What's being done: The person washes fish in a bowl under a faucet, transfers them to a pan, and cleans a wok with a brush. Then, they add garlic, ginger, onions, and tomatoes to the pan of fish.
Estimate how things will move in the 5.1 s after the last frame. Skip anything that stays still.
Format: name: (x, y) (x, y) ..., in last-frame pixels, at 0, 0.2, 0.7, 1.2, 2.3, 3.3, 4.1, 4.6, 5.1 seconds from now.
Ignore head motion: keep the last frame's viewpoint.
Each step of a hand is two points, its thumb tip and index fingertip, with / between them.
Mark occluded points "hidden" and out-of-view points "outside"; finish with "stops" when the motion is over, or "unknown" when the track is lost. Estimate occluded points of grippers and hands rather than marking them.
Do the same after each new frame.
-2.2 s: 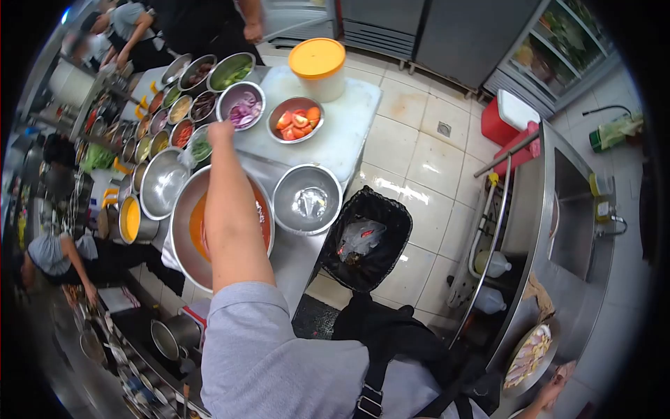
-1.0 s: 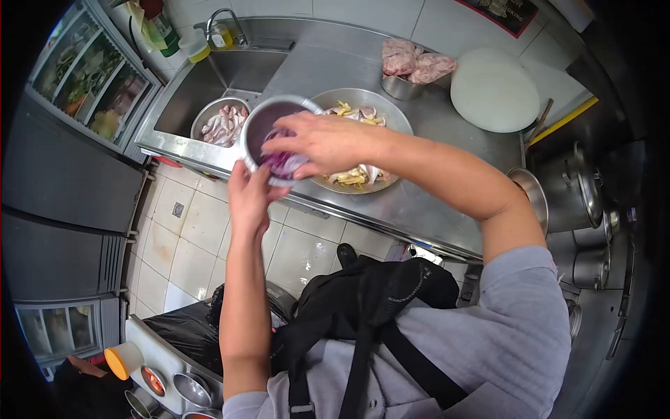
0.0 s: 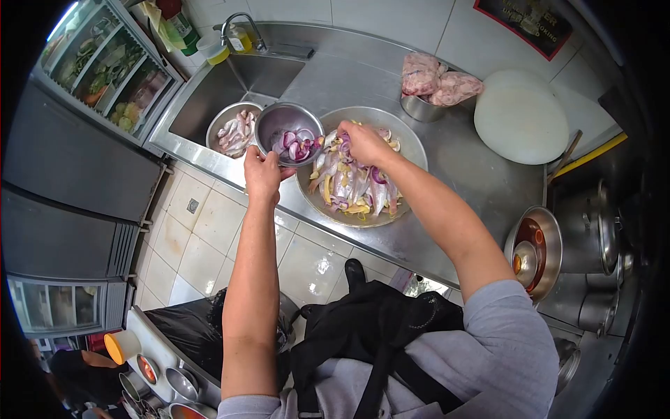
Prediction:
small steel onion bowl: (289, 134) (292, 135) (330, 133) (339, 108) (284, 134) (291, 141) (293, 97) (288, 96) (149, 329)
sliced red onions: (296, 145) (299, 146) (327, 143) (342, 121) (350, 170) (363, 165) stops
left hand: (276, 150)/(270, 150) (276, 151)/(269, 154) (313, 143)/(305, 144) (326, 116)/(318, 116) (269, 149)/(262, 153) (273, 156)/(270, 156) (270, 116)/(268, 113) (288, 135)/(283, 129) (157, 347)/(156, 346)
right hand: (340, 140)/(343, 130) (344, 128)/(352, 120) (341, 141)/(329, 119) (334, 128)/(331, 122) (342, 150)/(343, 147) (374, 137)/(377, 126) (350, 54)/(351, 60) (321, 124)/(309, 119) (394, 161)/(390, 155)

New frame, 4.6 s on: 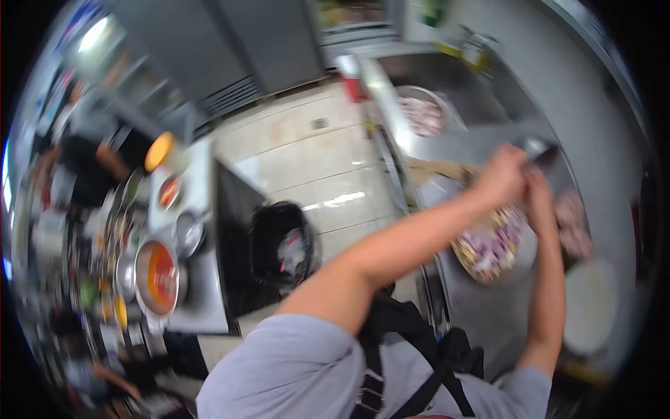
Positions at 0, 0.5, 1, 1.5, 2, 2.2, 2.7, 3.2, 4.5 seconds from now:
small steel onion bowl: (535, 155) (224, 172) (147, 213) stops
small steel tomato bowl: (170, 192) (170, 192) (170, 192) (195, 173) (442, 196) (488, 207) (482, 183) (481, 194) (490, 218)
tomato wedges: (170, 193) (170, 193) (170, 193) (198, 174) (434, 193) (478, 207) (484, 190) (483, 200) (487, 218)
left hand: (514, 174)/(514, 167) (215, 190)/(214, 189) (164, 208)/(166, 210) (187, 188)/(183, 180) (432, 206)/(440, 180) (482, 212)/(488, 191) (476, 192)/(478, 169) (472, 203)/(477, 178) (485, 225)/(489, 202)
right hand: (523, 185)/(519, 174) (520, 249)/(520, 242) (507, 231)/(510, 216) (393, 170)/(399, 127) (433, 208)/(434, 180) (484, 202)/(489, 189) (522, 210)/(526, 208) (529, 214)/(529, 217) (495, 224)/(494, 212)

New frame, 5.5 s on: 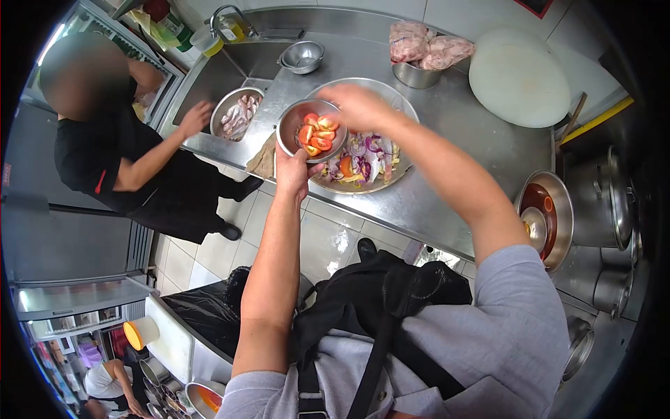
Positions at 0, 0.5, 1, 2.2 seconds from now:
small steel tomato bowl: (312, 130) (304, 119) (281, 133) (355, 107)
tomato wedges: (316, 133) (309, 107) (339, 120) (347, 137)
left hand: (309, 149)/(295, 125) (299, 138)/(287, 118) (277, 156)/(259, 131) (343, 130)/(330, 95)
right hand: (335, 119)/(324, 98) (300, 106)/(305, 98) (321, 93)/(330, 90) (341, 129)/(344, 118)

